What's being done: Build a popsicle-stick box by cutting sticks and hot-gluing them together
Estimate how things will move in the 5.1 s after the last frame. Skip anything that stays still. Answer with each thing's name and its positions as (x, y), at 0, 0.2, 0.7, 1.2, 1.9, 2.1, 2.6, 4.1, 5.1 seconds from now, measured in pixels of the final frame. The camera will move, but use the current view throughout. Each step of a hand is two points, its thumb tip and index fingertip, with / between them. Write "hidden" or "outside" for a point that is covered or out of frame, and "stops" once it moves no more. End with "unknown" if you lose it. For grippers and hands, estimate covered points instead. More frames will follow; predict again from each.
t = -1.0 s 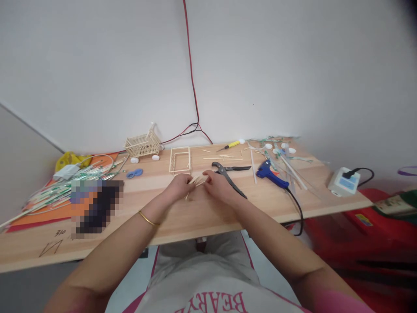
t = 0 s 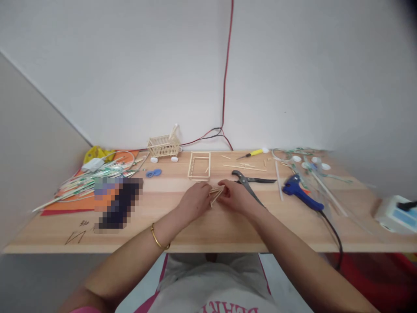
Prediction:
bunch of short wooden sticks: (216, 194) (208, 194) (207, 191) (212, 190) stops
long wooden stick: hidden hidden hidden hidden hidden hidden hidden (244, 231) (200, 184)
long wooden stick: hidden hidden hidden hidden hidden hidden hidden (236, 201) (221, 183)
clear and green chopstick wrapper: hidden hidden hidden hidden (204, 195) (206, 205) (217, 209) hidden hidden
left hand: (215, 196)/(212, 196) (200, 194)/(201, 194) unknown
right hand: (219, 196)/(217, 186) (215, 198)/(210, 188) (218, 191)/(212, 186) (227, 191)/(221, 185) (204, 201)/(202, 203) (205, 212)/(209, 218) (238, 192)/(230, 197) (247, 192)/(241, 187) (229, 186)/(231, 187)

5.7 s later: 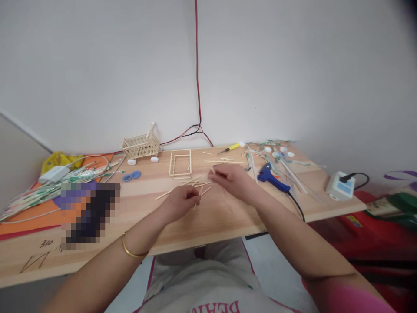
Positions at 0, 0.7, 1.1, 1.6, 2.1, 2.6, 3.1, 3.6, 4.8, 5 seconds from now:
long wooden stick: (210, 173) (220, 165) (214, 165) (212, 178) (211, 181) (211, 182) (211, 182) (222, 170) (215, 171) (208, 172)
short wooden stick: (197, 198) (202, 191) (205, 187) hidden hidden hidden hidden (213, 188) (207, 188) (202, 194)
left hand: (200, 201)/(200, 206) (205, 187)/(206, 190) (207, 188)/(209, 190) (207, 193)/(210, 196) (209, 196)/(211, 199) (209, 198)/(210, 202) (210, 199)/(211, 202) (212, 195)/(216, 201) (208, 190)/(211, 198) (208, 187)/(209, 193)
right hand: (210, 178)/(217, 184) (216, 175)/(221, 180) (209, 181)/(211, 185) (209, 190)/(209, 191) (208, 192)/(209, 194) (209, 195)/(210, 198) (209, 196)/(211, 198) (210, 191)/(212, 194) (231, 194)/(232, 166) (233, 192)/(231, 169)

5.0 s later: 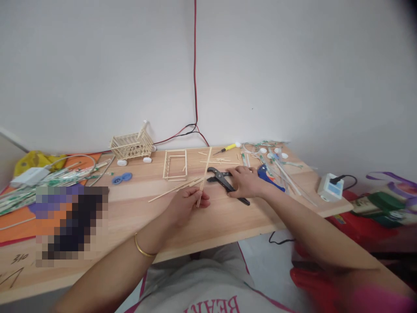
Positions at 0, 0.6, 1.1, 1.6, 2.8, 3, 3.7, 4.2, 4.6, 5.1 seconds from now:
black cutting pliers: (223, 181) (235, 165) (220, 199) (216, 199) (229, 195) (232, 196) (230, 178) (229, 164) stops
long wooden stick: (205, 175) (197, 168) (213, 169) (222, 175) (228, 176) (229, 176) hidden hidden hidden hidden
short wooden crosspiece stick: hidden hidden hidden hidden hidden hidden (197, 196) (193, 195) (200, 168) (173, 148)
short wooden stick: (199, 198) (193, 192) (199, 185) hidden hidden hidden (195, 192) (189, 190) (188, 185) hidden
left hand: (204, 191)/(205, 198) (197, 187)/(200, 191) (196, 192)/(202, 192) (195, 194)/(203, 189) (212, 190)/(217, 195) (212, 189)/(214, 195) (202, 192)/(199, 190) (197, 194)/(192, 195) (185, 198)/(191, 193) (158, 150)/(162, 151)
right hand: (229, 195)/(227, 171) (240, 180)/(235, 164) (234, 220)/(218, 193) (231, 218)/(217, 196) (229, 201)/(241, 212) (227, 197)/(240, 212) (225, 188)/(235, 171) (201, 201)/(201, 205) (210, 171)/(209, 173) (188, 152)/(185, 153)

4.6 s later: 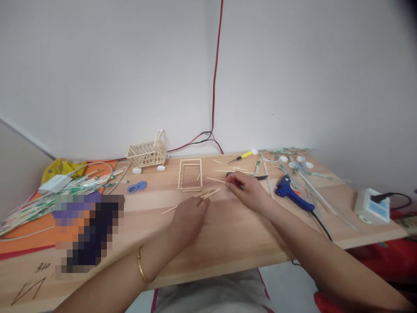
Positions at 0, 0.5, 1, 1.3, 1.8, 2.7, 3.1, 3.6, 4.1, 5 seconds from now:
blue hot glue gun: (292, 193) (292, 193) (292, 193) (292, 193) (292, 193) (292, 193) (292, 193) (292, 193) (292, 193) (310, 166)
short wooden crosspiece stick: (218, 180) (189, 158) (189, 159) (190, 158) (190, 159) (191, 159) (191, 159) (191, 158) (212, 174) (193, 162)
left hand: (202, 212)/(208, 206) (174, 159)/(177, 160) (178, 163)/(182, 163) (179, 163)/(182, 164) (179, 164)/(181, 166) (179, 163)/(182, 165) (180, 163)/(182, 165) (179, 161)/(181, 162) (205, 179)/(206, 179) (189, 166)/(190, 168)
right hand: (229, 184)/(228, 186) (205, 162)/(202, 163) (202, 163)/(199, 164) (205, 162)/(202, 163) (205, 163)/(203, 163) (204, 163)/(203, 163) (205, 162)/(203, 163) (205, 162)/(202, 162) (219, 178)/(216, 178) (301, 176)/(305, 170)

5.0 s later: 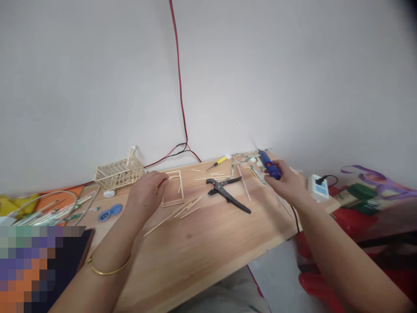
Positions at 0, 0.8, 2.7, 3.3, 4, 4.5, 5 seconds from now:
blue hot glue gun: (269, 165) (258, 167) (207, 179) (207, 180) (207, 180) (207, 180) (210, 182)
short wooden crosspiece stick: (171, 177) (214, 183) (172, 176) (174, 177) (174, 176) (173, 175) (168, 171)
left hand: (167, 181)/(168, 183) (208, 189)/(210, 191) (168, 178)/(172, 176) (168, 180)/(173, 178) (168, 180)/(173, 177) (167, 178)/(171, 176) (167, 169)/(164, 172)
right hand: (264, 174)/(266, 169) (249, 179)/(249, 179) (198, 184)/(198, 185) (198, 186)/(207, 191) (198, 186)/(201, 189) (198, 187)/(205, 191) (200, 189)/(207, 191)

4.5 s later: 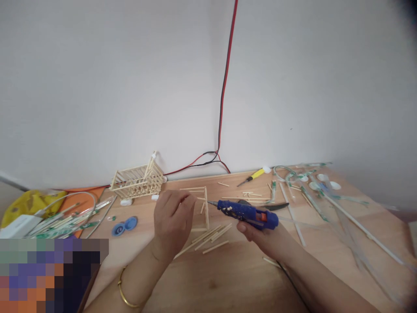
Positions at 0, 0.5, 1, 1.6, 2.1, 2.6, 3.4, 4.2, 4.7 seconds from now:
blue hot glue gun: (248, 213) (256, 221) (251, 222) (242, 219) (248, 204) (250, 201) (253, 196) stops
short wooden crosspiece stick: (200, 199) (194, 197) (192, 196) (191, 195) (193, 199) (190, 199) (193, 191) (189, 190) (189, 190)
left hand: (191, 203)/(197, 201) (193, 194)/(190, 196) (191, 192)/(190, 193) (189, 192)/(188, 192) (192, 200)/(194, 200) (189, 203)/(188, 201) (188, 201)/(190, 192) (176, 196)/(179, 200) (179, 194)/(181, 198)
right hand: (236, 225)/(244, 231) (242, 235)/(249, 234) (238, 234)/(248, 237) (230, 228)/(236, 225) (243, 216)/(254, 213) unknown

